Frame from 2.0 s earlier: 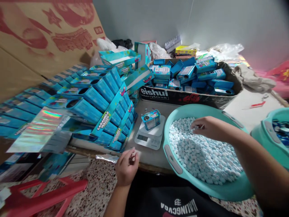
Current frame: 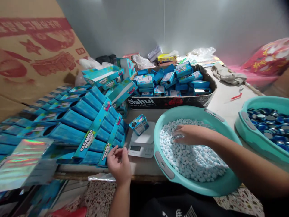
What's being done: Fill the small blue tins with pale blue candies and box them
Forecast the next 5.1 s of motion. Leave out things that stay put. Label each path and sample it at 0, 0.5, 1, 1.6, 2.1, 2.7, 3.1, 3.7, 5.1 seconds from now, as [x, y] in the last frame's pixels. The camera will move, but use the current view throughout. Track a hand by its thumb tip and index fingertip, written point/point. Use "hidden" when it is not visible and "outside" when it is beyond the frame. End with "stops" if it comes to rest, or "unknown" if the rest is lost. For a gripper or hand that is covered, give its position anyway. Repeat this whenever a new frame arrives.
small blue candy tin: [140, 124] [140, 124] [151, 120] [138, 122] [131, 126] [131, 126] [163, 128] [163, 123] [134, 127]
left hand: [126, 146]/[118, 144] [129, 144]/[126, 144] [153, 128]/[157, 119] [140, 126]/[135, 118] [138, 130]/[132, 127] [137, 131]/[133, 128] [153, 137]/[151, 125] [159, 133]/[161, 120] [126, 136]/[134, 131]
right hand: [174, 139]/[173, 137] [180, 140]/[178, 138] [172, 112]/[165, 124] [170, 123]/[173, 125] [172, 123]/[175, 126] [172, 129]/[174, 128] [175, 112]/[160, 129] [178, 108]/[160, 125] [169, 136]/[171, 139]

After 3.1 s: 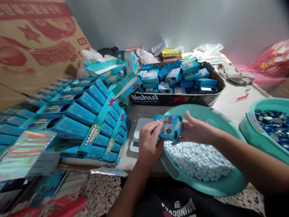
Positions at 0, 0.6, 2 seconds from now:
small blue candy tin: [168, 127] [169, 122] [137, 125]
left hand: [158, 135]/[157, 123] [165, 131]/[168, 119] [130, 133]/[137, 128]
right hand: [183, 111]/[165, 127] [186, 107]/[165, 124] [174, 135]/[175, 138]

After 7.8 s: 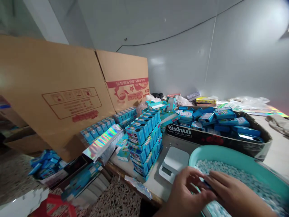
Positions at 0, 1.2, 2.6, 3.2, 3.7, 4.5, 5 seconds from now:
round blue lid: hidden hidden [226, 169] [200, 152] [181, 139] [153, 113] [150, 115]
left hand: [214, 202]/[202, 178] [156, 109]/[153, 109] [229, 185]/[240, 188] [202, 173]/[208, 176] [179, 141]/[183, 137] [155, 113]/[155, 112] [155, 117]/[152, 113]
right hand: [208, 189]/[202, 188] [194, 179]/[190, 175] [217, 143]/[221, 157] [198, 158]/[199, 161] [200, 155]/[199, 166] [205, 155]/[204, 167] [204, 156]/[204, 168]

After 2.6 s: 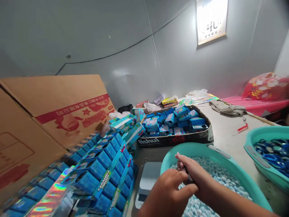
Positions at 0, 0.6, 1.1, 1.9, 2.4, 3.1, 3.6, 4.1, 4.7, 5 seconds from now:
round blue lid: [186, 175] [159, 170] [137, 166] [109, 141] [106, 145] hidden hidden hidden hidden hidden
left hand: [191, 193]/[199, 191] [173, 187]/[178, 187] [136, 170]/[139, 162] [110, 141]/[113, 137] [112, 145]/[110, 139] [112, 147]/[114, 141] [151, 165]/[154, 157] [138, 170]/[142, 164] [108, 148]/[101, 145] unknown
right hand: [174, 150]/[182, 162] [165, 173]/[168, 174] [162, 172]/[166, 183] [163, 173]/[169, 184] [163, 174]/[169, 185] [162, 178]/[168, 188] [169, 166]/[169, 182] [169, 163]/[165, 179] [167, 164]/[167, 179] [165, 169]/[168, 182]

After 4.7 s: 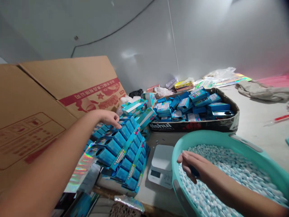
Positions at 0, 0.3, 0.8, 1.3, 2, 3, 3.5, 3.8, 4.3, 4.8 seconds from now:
round blue lid: [195, 172] [194, 174] [188, 168] hidden hidden hidden hidden hidden hidden hidden
round blue lid: hidden hidden hidden hidden hidden hidden hidden hidden [180, 175] [131, 163]
right hand: [181, 150]/[178, 163] [178, 153]/[179, 165] [186, 145]/[178, 156] [186, 140]/[178, 146] [183, 146]/[176, 149] outside unknown

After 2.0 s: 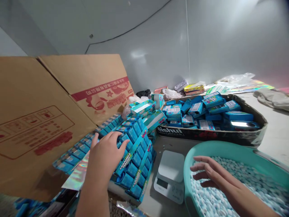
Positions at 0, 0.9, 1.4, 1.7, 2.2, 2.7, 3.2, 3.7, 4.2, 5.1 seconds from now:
round blue lid: hidden hidden hidden hidden [197, 195] [144, 175] hidden hidden hidden hidden
round blue lid: hidden hidden hidden hidden hidden hidden hidden [213, 190] [205, 205] hidden
handful of round blue lids: hidden hidden hidden hidden hidden [215, 212] [215, 208] [230, 210] [226, 204] [221, 194]
right hand: [205, 161]/[191, 162] outside unknown

